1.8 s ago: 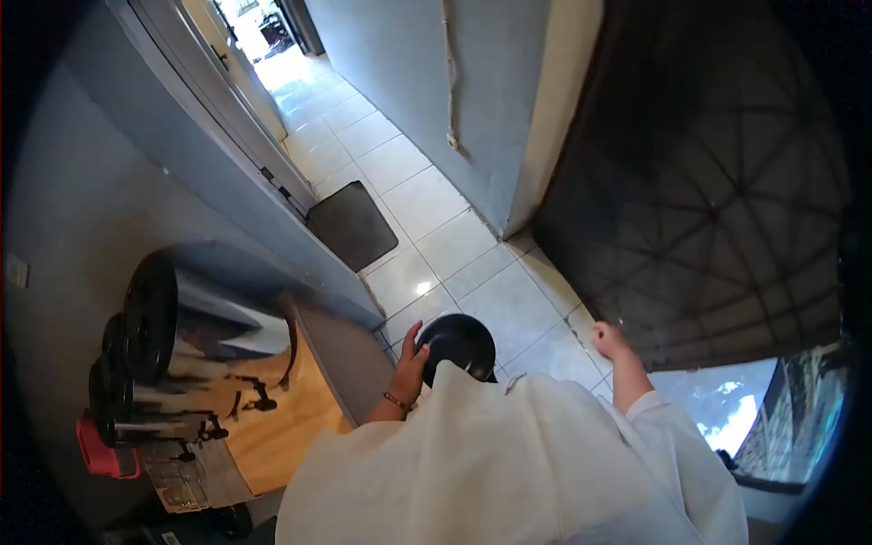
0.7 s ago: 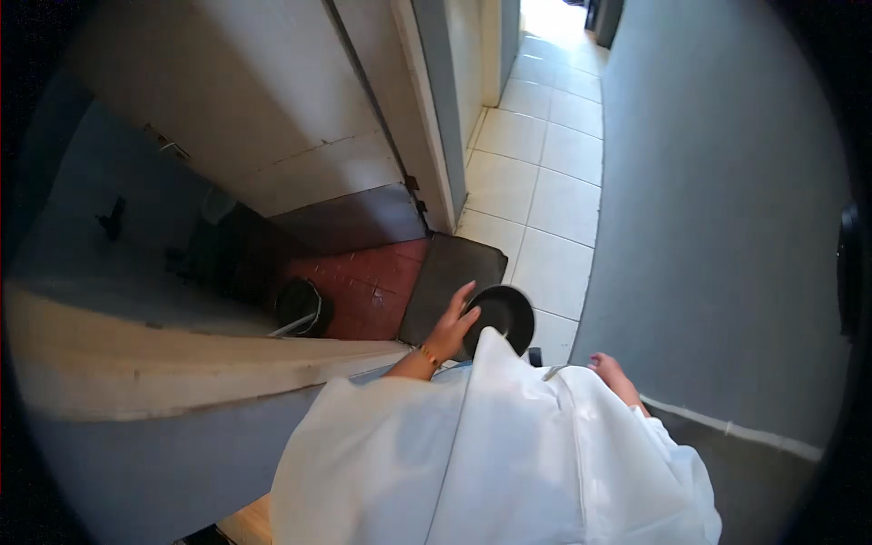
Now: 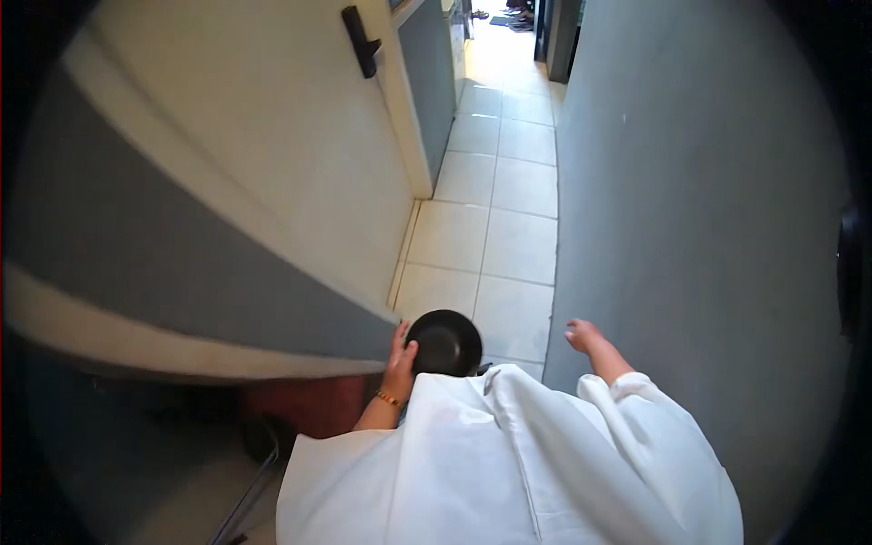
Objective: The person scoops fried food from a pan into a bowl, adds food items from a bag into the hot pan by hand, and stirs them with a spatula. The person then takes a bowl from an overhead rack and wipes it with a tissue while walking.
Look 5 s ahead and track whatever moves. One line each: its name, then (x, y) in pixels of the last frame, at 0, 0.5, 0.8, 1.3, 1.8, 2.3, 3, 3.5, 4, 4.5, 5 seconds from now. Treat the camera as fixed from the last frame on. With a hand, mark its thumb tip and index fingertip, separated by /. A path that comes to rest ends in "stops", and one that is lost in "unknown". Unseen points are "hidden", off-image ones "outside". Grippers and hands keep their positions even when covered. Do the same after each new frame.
black bowl: (444, 345) (468, 157) (505, 102) (494, 58) (502, 23) (516, 19) (551, 4) (588, 18) (623, 35) (659, 49) (681, 67)
left hand: (410, 342)/(408, 323) (447, 145)/(445, 140) (488, 90)/(486, 89) (479, 49)/(479, 52) (492, 16)/(491, 18) (507, 13)/(506, 15) (550, 1)/(553, 3) (589, 12)/(592, 18) (625, 30)/(630, 36) (663, 46)/(668, 54) (685, 64)/(690, 71)
right hand: (566, 336)/(567, 326) (580, 253)/(582, 249) (583, 213)/(586, 214) (553, 98)/(555, 99) (554, 79)/(557, 83) (557, 57)/(559, 60) (614, 65)/(620, 68) (644, 55)/(651, 60) (669, 55)/(677, 59) (688, 55)/(695, 56) (713, 64)/(720, 63)

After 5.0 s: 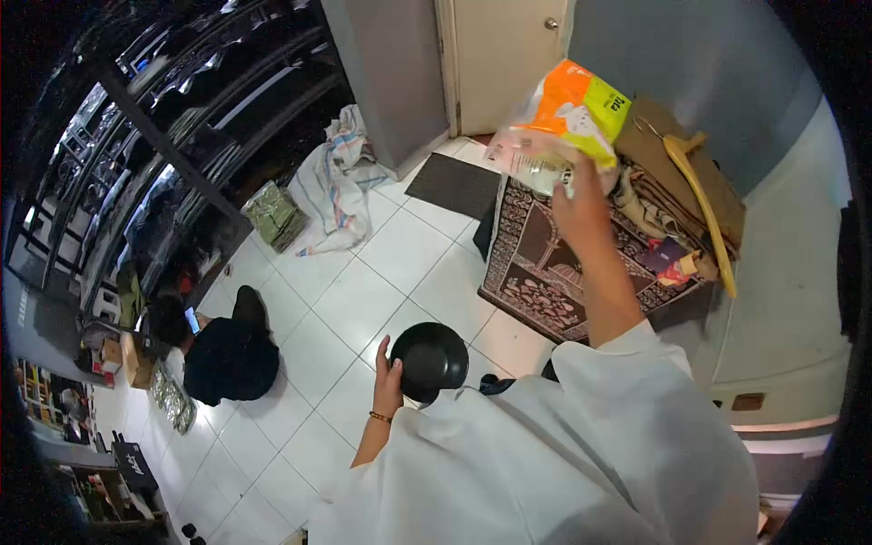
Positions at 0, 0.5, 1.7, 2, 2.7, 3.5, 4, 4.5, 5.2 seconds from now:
black bowl: (428, 361) (422, 303) (495, 334) (552, 437) outside outside outside outside outside
white tissue: hidden hidden (557, 383) (567, 438) (626, 520) outside outside outside outside
left hand: (399, 360)/(387, 337) (400, 289)/(400, 270) (486, 299)/(504, 293) (560, 413)/(572, 394) (624, 543)/(625, 542) outside outside outside outside
right hand: (559, 183)/(575, 147) (548, 176)/(551, 163) (607, 388)/(622, 359) (561, 456)/(569, 450) (609, 542)/(616, 539) outside outside outside outside

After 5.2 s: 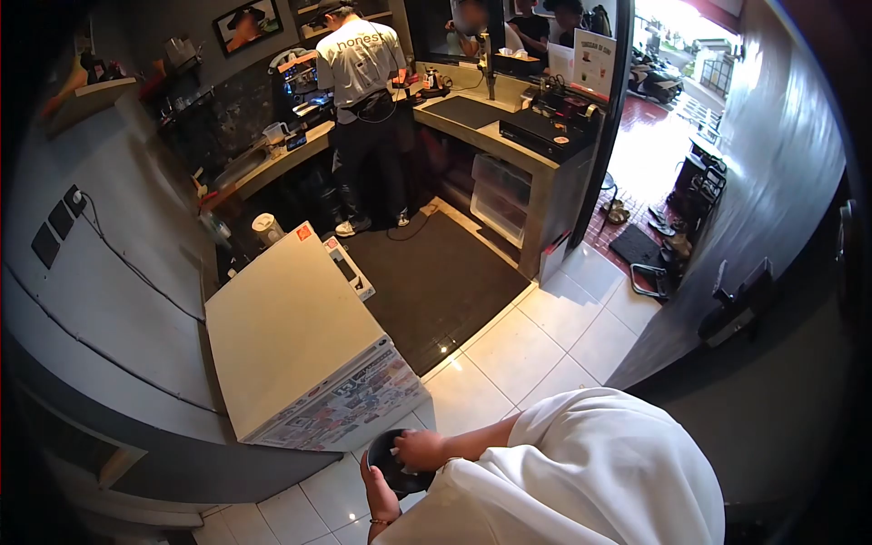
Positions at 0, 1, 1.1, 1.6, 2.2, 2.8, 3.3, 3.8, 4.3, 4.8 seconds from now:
black bowl: (401, 461) (407, 460) (410, 458) (412, 464) (412, 463) (404, 469) (370, 508) outside outside outside
white tissue: (396, 451) (390, 459) (388, 454) (397, 452) (384, 464) (395, 461) (325, 526) outside outside outside
left hand: (370, 467)/(369, 450) (373, 472)/(372, 456) (377, 470)/(373, 454) (378, 470)/(381, 452) (377, 474)/(377, 456) (371, 478)/(368, 461) (348, 515)/(347, 511) outside outside outside
right hand: (411, 465)/(410, 460) (398, 491)/(399, 485) (395, 482)/(391, 474) (423, 462)/(416, 461) (401, 477)/(392, 474) (412, 473)/(406, 467) (389, 516)/(385, 512) (242, 539)/outside outside outside

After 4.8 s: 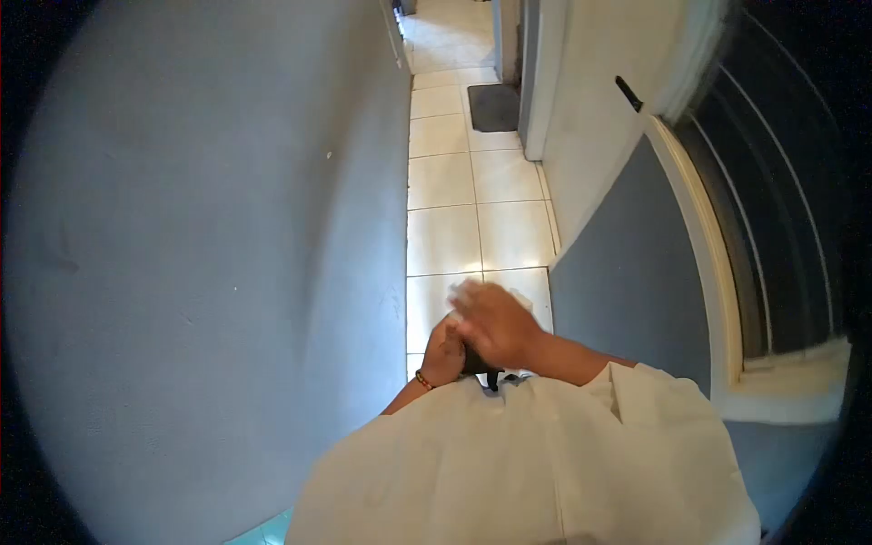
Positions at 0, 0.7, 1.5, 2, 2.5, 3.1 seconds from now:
black bowl: (477, 349) (419, 156) (430, 59) (425, 33) (427, 9) outside
white tissue: (466, 294) (437, 130) (445, 44) (428, 29) (428, 7) outside
left hand: (451, 321)/(478, 313) (399, 140)/(417, 148) (408, 66)/(420, 60) (419, 26)/(421, 30) (423, 4)/(424, 8) outside
right hand: (465, 324)/(455, 305) (408, 148)/(402, 137) (446, 44)/(441, 45) (431, 26)/(427, 33) (430, 5)/(426, 8) outside

